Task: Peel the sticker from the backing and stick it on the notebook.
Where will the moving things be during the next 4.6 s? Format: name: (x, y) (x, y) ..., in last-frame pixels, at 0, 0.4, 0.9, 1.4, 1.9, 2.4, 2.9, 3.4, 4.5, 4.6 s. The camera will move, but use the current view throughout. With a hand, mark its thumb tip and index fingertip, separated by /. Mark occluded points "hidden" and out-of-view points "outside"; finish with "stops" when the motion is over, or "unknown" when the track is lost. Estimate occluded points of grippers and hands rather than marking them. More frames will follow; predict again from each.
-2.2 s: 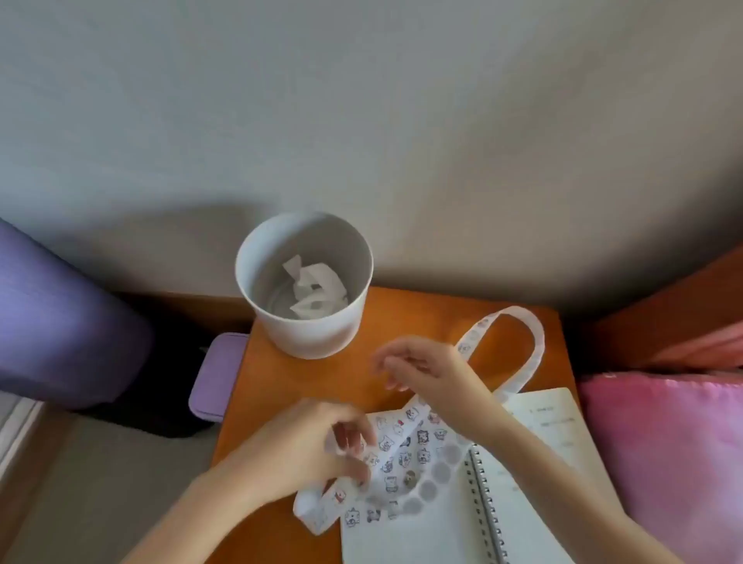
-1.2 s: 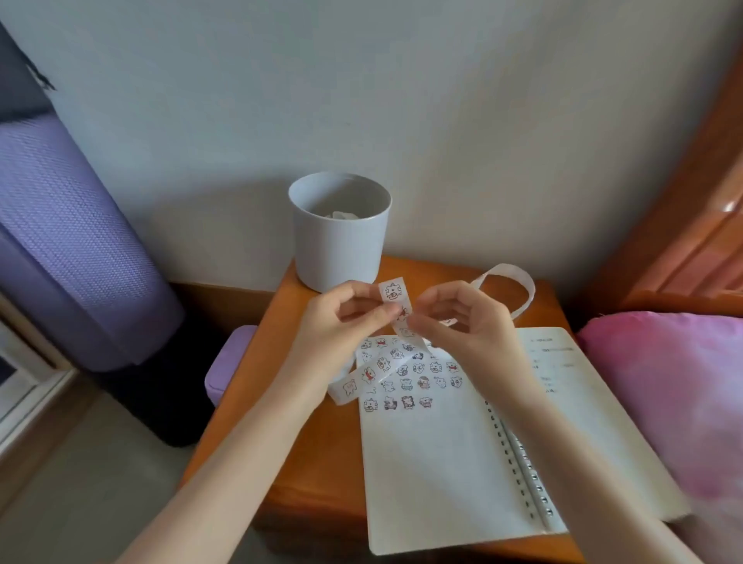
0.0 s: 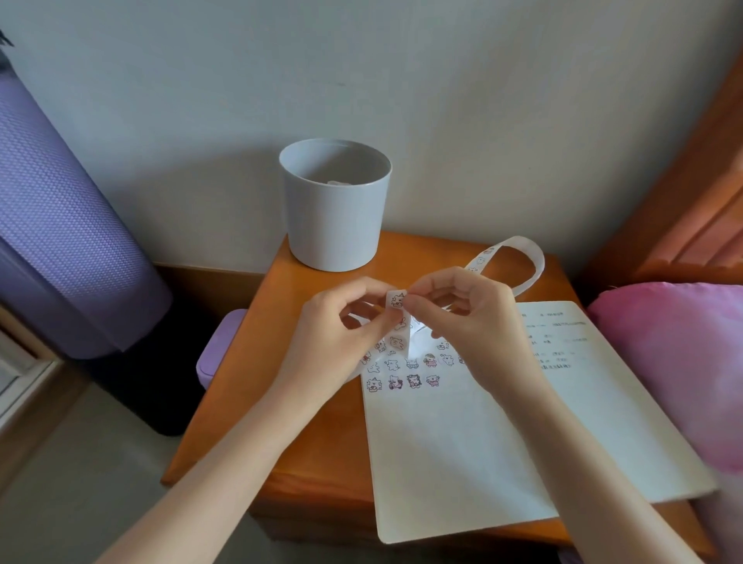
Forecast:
long white sticker backing strip: (424, 326) (424, 326) (458, 277) (455, 277) (457, 276) (459, 275) (448, 285) stops
small cartoon sticker: (396, 300) (398, 300) (403, 301) (406, 306) (411, 305) (410, 310) (459, 358) (456, 376) stops
left hand: (408, 309)/(414, 297) (408, 308)/(411, 295) (403, 311)/(398, 302) (403, 315)/(401, 304) (407, 318)/(402, 309) (404, 319)/(400, 307) (407, 323)/(399, 319) (402, 324)/(393, 328) stops
right hand: (402, 298)/(405, 293) (404, 297)/(404, 300) (411, 291)/(405, 300) (415, 304)/(409, 308) (416, 302)/(415, 302) (415, 311)/(425, 297) (456, 347)/(458, 352) (448, 361)/(452, 372) stops

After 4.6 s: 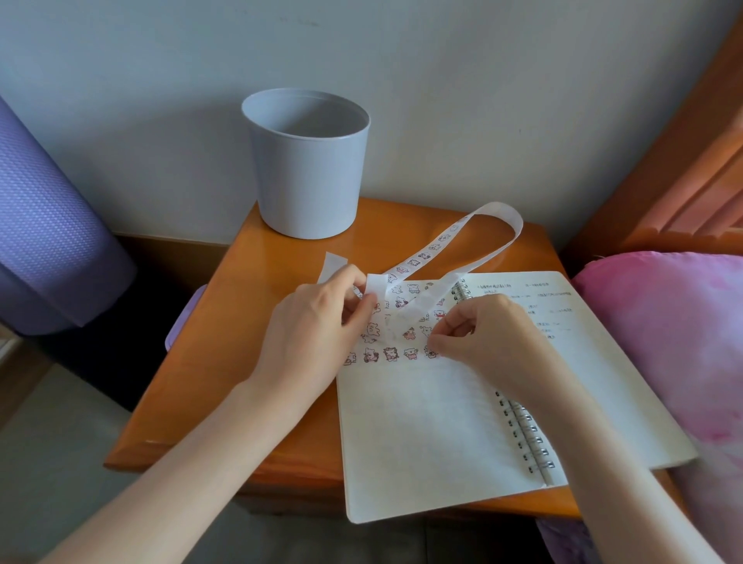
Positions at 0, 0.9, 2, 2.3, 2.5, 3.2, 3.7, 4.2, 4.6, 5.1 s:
long white sticker backing strip: (425, 255) (425, 254) (434, 248) (436, 245) (438, 244) (433, 246) (420, 247) (416, 251) stops
small cartoon sticker with red accents: hidden hidden (396, 287) (399, 283) (400, 281) (396, 295) (458, 316) (454, 344) stops
small square cartoon sticker: hidden hidden (401, 313) (401, 310) (403, 307) (401, 321) (386, 324) (381, 328) stops
left hand: (375, 293)/(366, 297) (373, 293)/(364, 295) (405, 290)/(404, 285) (405, 282)/(411, 285) (394, 271)/(411, 287) (393, 275)/(407, 304) (374, 281)/(380, 298) (369, 284)/(370, 303) stops
right hand: (427, 339)/(430, 345) (425, 335)/(441, 328) (405, 285)/(398, 277) (404, 283)/(401, 276) (404, 281)/(402, 271) (399, 292)/(400, 287) (451, 310)/(458, 311) (448, 334)/(456, 343) stops

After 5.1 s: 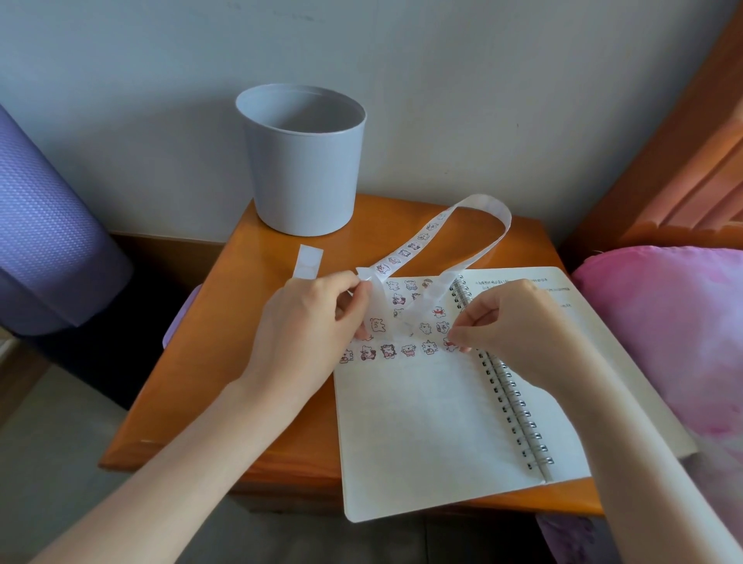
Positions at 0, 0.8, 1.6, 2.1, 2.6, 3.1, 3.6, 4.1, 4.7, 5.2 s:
long white sticker backing strip: (411, 248) (410, 247) (412, 246) (410, 245) (403, 237) (402, 239) (400, 242) (401, 240) (397, 242) (390, 245)
small square cartoon sticker: (377, 326) (377, 326) (376, 322) (373, 301) (384, 284) (378, 288) (379, 292) (383, 295) (380, 304) (351, 366)
left hand: (366, 281)/(367, 303) (362, 280)/(364, 307) (366, 277)/(366, 301) (359, 255)/(365, 283) (315, 282)/(351, 267) (365, 272)/(377, 276) (368, 282)/(383, 283) (372, 283)/(385, 287) (354, 272)/(366, 284) (346, 275)/(360, 288)
right hand: (445, 334)/(451, 340) (442, 339)/(465, 318) (427, 289)/(437, 294) (385, 299)/(382, 291) (396, 286)/(397, 278) (387, 293)/(384, 283) (383, 291)/(383, 279) (388, 289)/(387, 282) (375, 296)/(375, 296) (353, 357)/(353, 357)

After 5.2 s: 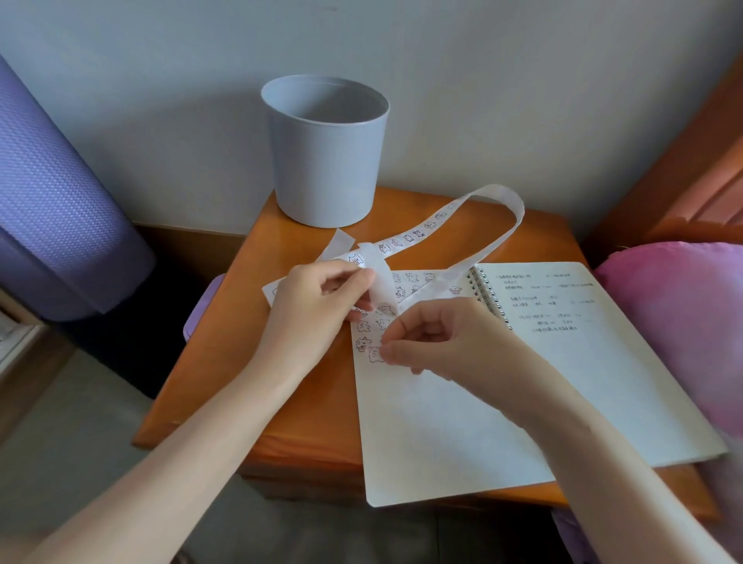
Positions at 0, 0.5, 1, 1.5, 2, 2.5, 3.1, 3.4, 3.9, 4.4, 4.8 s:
small cartoon animal sticker: hidden hidden hidden hidden hidden hidden (399, 290) (395, 290) (393, 294) (392, 355) (392, 361)
left hand: (369, 266)/(382, 279) (370, 271)/(382, 287) (371, 271)/(382, 285) (369, 271)/(381, 286) (367, 273)/(382, 290) (372, 252)/(385, 261) (393, 267)/(405, 271) (394, 268)/(404, 270) (388, 268)/(395, 276) (378, 273)/(388, 281) (380, 276)/(389, 284)
right hand: (376, 347)/(376, 347) (368, 352)/(370, 356) (369, 354)/(371, 356) (367, 358)/(370, 357) (359, 357)/(383, 346) (390, 288)/(403, 274) (405, 279)/(400, 269) (403, 281)/(400, 274) (399, 286)/(404, 280) (388, 347)/(389, 352) (384, 346)/(387, 355)

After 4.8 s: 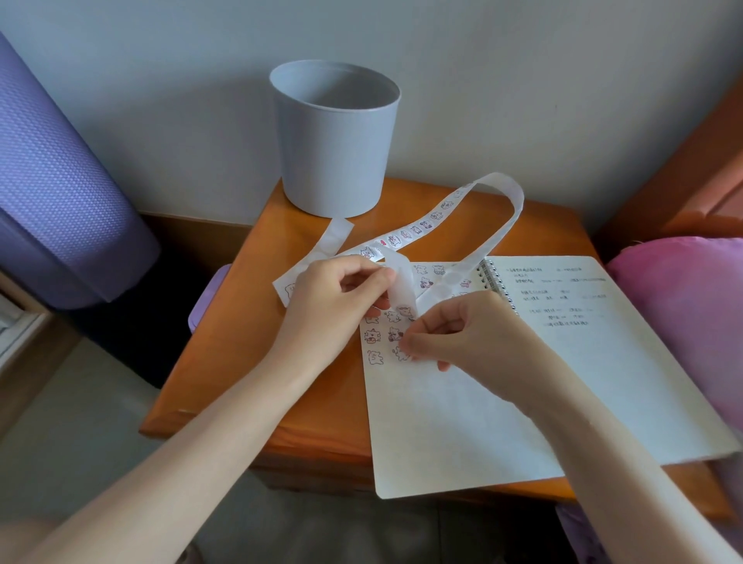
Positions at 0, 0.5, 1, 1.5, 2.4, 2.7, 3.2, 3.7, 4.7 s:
small cartoon animal sticker: (405, 313) (405, 312) (404, 312) (408, 303) (415, 286) (417, 285) (411, 284) (410, 290) (422, 354)
left hand: (389, 267)/(399, 275) (389, 267)/(400, 280) (391, 267)/(401, 283) (387, 266)/(399, 276) (400, 250)/(413, 258) (412, 264)/(418, 265) (408, 260)/(415, 265) (405, 264)/(409, 271) (397, 269)/(405, 272)
right hand: (393, 338)/(395, 346) (393, 339)/(397, 347) (390, 344)/(399, 343) (389, 337)/(414, 325) (421, 272)/(427, 262) (424, 268)/(428, 259) (417, 277)/(416, 268) (412, 279)/(415, 276) (415, 336)/(421, 343)

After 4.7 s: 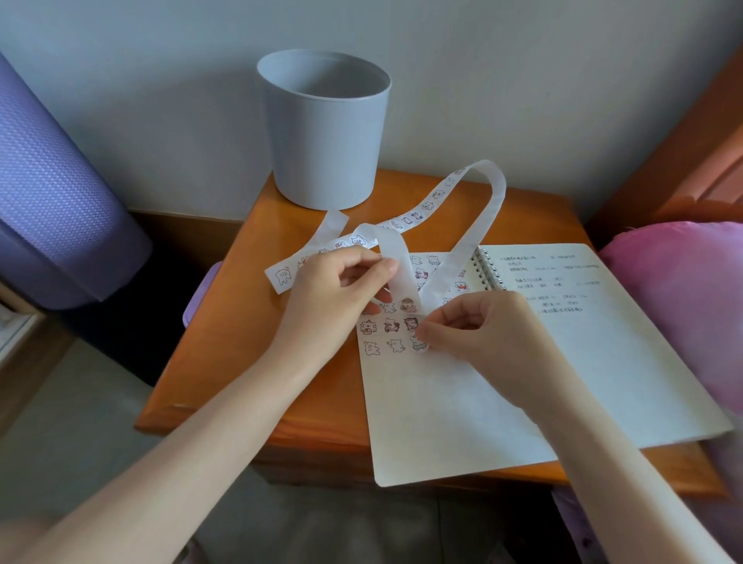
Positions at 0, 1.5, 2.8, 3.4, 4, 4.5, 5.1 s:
small round cartoon sticker: (409, 305) (408, 308) (413, 281) (417, 285) (413, 288) (443, 338) (439, 340)
left hand: (391, 259)/(399, 262) (393, 260)/(399, 264) (411, 265)/(419, 270) (419, 272)/(428, 272) (414, 264)/(419, 276) (404, 270)/(411, 279) (402, 270)/(409, 280)
right hand: (411, 325)/(416, 333) (414, 319)/(426, 317) (420, 274)/(417, 267) (419, 279)/(421, 271) (417, 285)/(423, 281) (436, 329)/(441, 332) (434, 329)/(439, 332)

